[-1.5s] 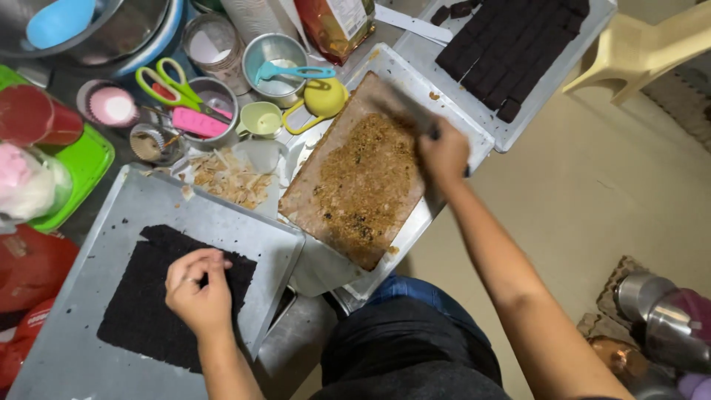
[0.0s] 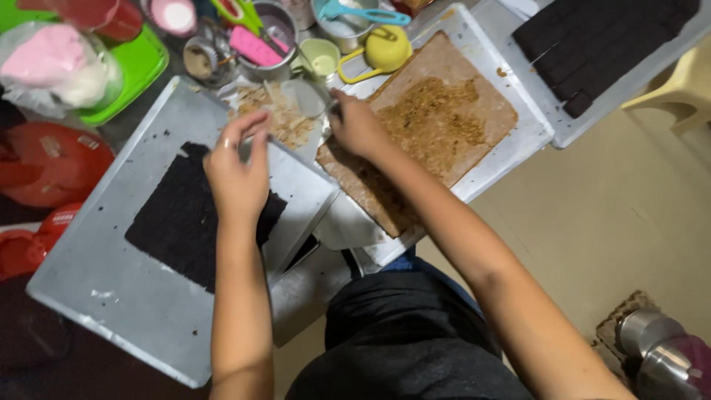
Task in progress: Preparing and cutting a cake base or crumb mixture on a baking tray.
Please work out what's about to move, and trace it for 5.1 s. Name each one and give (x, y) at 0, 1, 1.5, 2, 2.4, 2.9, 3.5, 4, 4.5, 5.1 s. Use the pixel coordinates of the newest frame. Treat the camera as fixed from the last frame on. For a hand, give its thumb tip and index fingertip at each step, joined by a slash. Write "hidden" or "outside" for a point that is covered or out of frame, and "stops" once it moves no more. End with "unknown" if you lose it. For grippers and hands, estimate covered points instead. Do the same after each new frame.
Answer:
kitchen knife with black handle: (331, 103) (431, 201) (441, 201) (443, 200) (445, 207) (460, 201) (450, 205) (447, 203) (452, 202) (459, 202)
left hand: (268, 133)/(264, 128) (414, 236)/(385, 197) (415, 196)/(402, 162) stops
right hand: (335, 116)/(333, 95) (433, 231)/(430, 209) (441, 224)/(442, 202) (448, 229)/(447, 206) (452, 232)/(450, 210) (462, 230)/(460, 207) (453, 233)/(452, 210) (449, 233)/(447, 210) (456, 233)/(453, 209) (464, 232)/(458, 210)

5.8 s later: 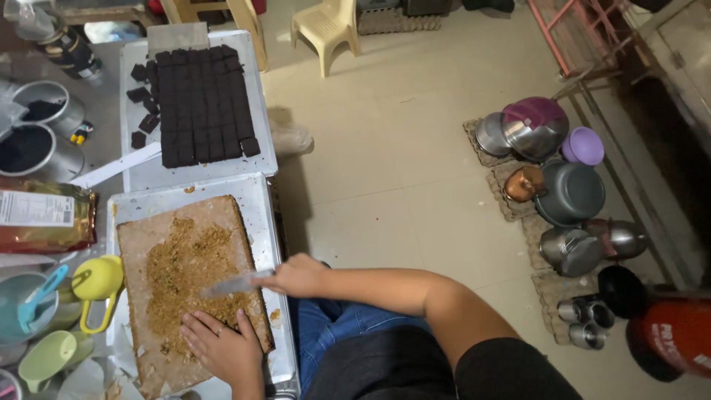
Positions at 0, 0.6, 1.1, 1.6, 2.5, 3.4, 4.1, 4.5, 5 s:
kitchen knife with black handle: (247, 282) (232, 268) (231, 260) (226, 246) (224, 210) (226, 224) (227, 226) (229, 227) (224, 210)
left hand: (241, 312)/(193, 311) (231, 303)/(183, 303) (227, 294)/(179, 299) (227, 283)/(179, 289) (225, 282)/(175, 286) (212, 238)/(167, 238) stops
right hand: (269, 285)/(248, 277) (254, 274)/(231, 267) (255, 262)/(232, 258) (253, 254)/(232, 248) (246, 219)/(229, 212) (246, 226)/(228, 220) (251, 228)/(232, 223) (254, 228)/(234, 223) (251, 221)/(233, 213)

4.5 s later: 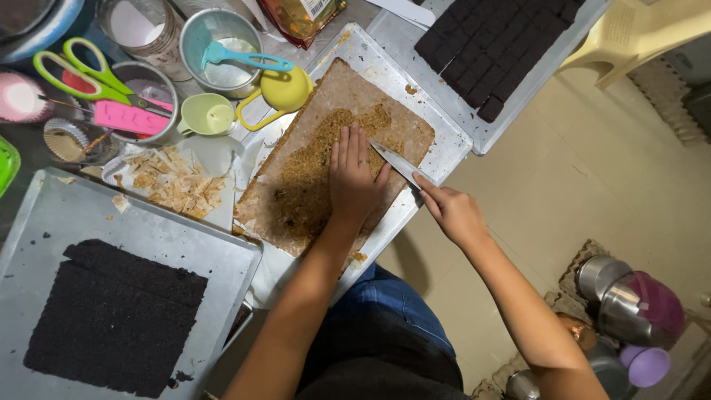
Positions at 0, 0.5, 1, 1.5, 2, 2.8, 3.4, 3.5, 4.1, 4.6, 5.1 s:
kitchen knife with black handle: (409, 172) (421, 154) (408, 172) (404, 172) (401, 167) (444, 119) (431, 126) (426, 146) (409, 169) stops
right hand: (425, 196)/(416, 175) (429, 188)/(425, 165) (421, 200)/(415, 177) (414, 201)/(410, 177) (406, 195)/(405, 173) (437, 139)/(454, 116) (420, 148)/(438, 134) (418, 165)/(438, 144) (419, 194)/(416, 169) stops

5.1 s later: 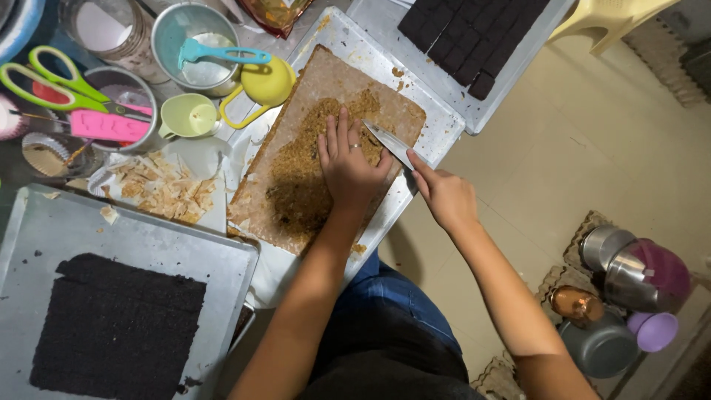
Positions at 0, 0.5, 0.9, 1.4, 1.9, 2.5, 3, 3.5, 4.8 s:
kitchen knife with black handle: (403, 153) (406, 148) (397, 161) (408, 150) (411, 152) (413, 147) (416, 147) (406, 153) (421, 114)
left hand: (382, 153)/(355, 122) (382, 154)/(353, 124) (385, 155)/(354, 125) (382, 155)/(355, 122) (382, 155)/(358, 121) (382, 155)/(363, 120) (381, 158)/(363, 125) (381, 156)/(363, 125) (380, 136)/(376, 133)
right hand: (415, 178)/(409, 154) (415, 174)/(412, 151) (410, 187)/(406, 164) (419, 176)/(416, 155) (421, 179)/(419, 155) (424, 169)/(423, 148) (424, 175)/(422, 153) (415, 178)/(414, 157) (407, 135)/(419, 120)

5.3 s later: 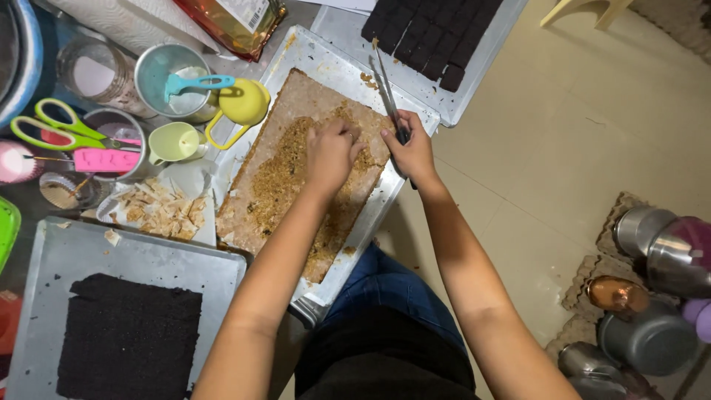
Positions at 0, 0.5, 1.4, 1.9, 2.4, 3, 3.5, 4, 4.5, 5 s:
kitchen knife with black handle: (393, 110) (391, 113) (348, 192) (439, 195) (434, 190) (440, 208) (440, 215) (405, 196) (358, 171) (356, 170)
left hand: (362, 143)/(359, 135) (348, 127)/(349, 119) (317, 162)/(309, 150) (373, 177)/(380, 143) (372, 169)/(379, 132) (360, 153)/(372, 128) (296, 87)/(292, 76) (278, 153)/(267, 126) (297, 130)/(281, 100) (299, 130)/(282, 100)
right hand: (382, 131)/(393, 114) (382, 132)/(393, 115) (353, 209)/(364, 184) (434, 214)/(446, 199) (435, 210)/(442, 198) (440, 224)/(445, 213) (438, 231)/(444, 218) (409, 221)/(416, 196) (359, 200)/(352, 176) (361, 200)/(351, 178)

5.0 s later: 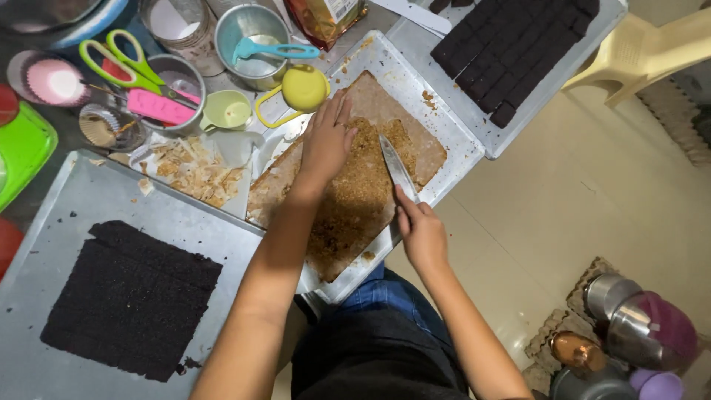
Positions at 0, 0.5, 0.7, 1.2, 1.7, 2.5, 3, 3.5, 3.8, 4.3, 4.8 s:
kitchen knife with black handle: (403, 183) (402, 181) (407, 155) (400, 179) (403, 175) (439, 143) (449, 141) (448, 141) (448, 141) stops
left hand: (354, 130)/(347, 96) (354, 131)/(347, 98) (355, 131)/(347, 100) (355, 134)/(347, 101) (354, 134)/(347, 102) (361, 130)/(353, 107) (363, 123)/(364, 120) (342, 100)/(345, 90) (306, 117)/(309, 112) (298, 132)/(294, 123) (338, 134)/(337, 128)
right hand: (400, 213)/(396, 189) (396, 210)/(393, 185) (400, 191)/(398, 167) (395, 207)/(393, 185) (397, 201)/(394, 179) (435, 168)/(437, 147) (434, 166)/(449, 144) stops

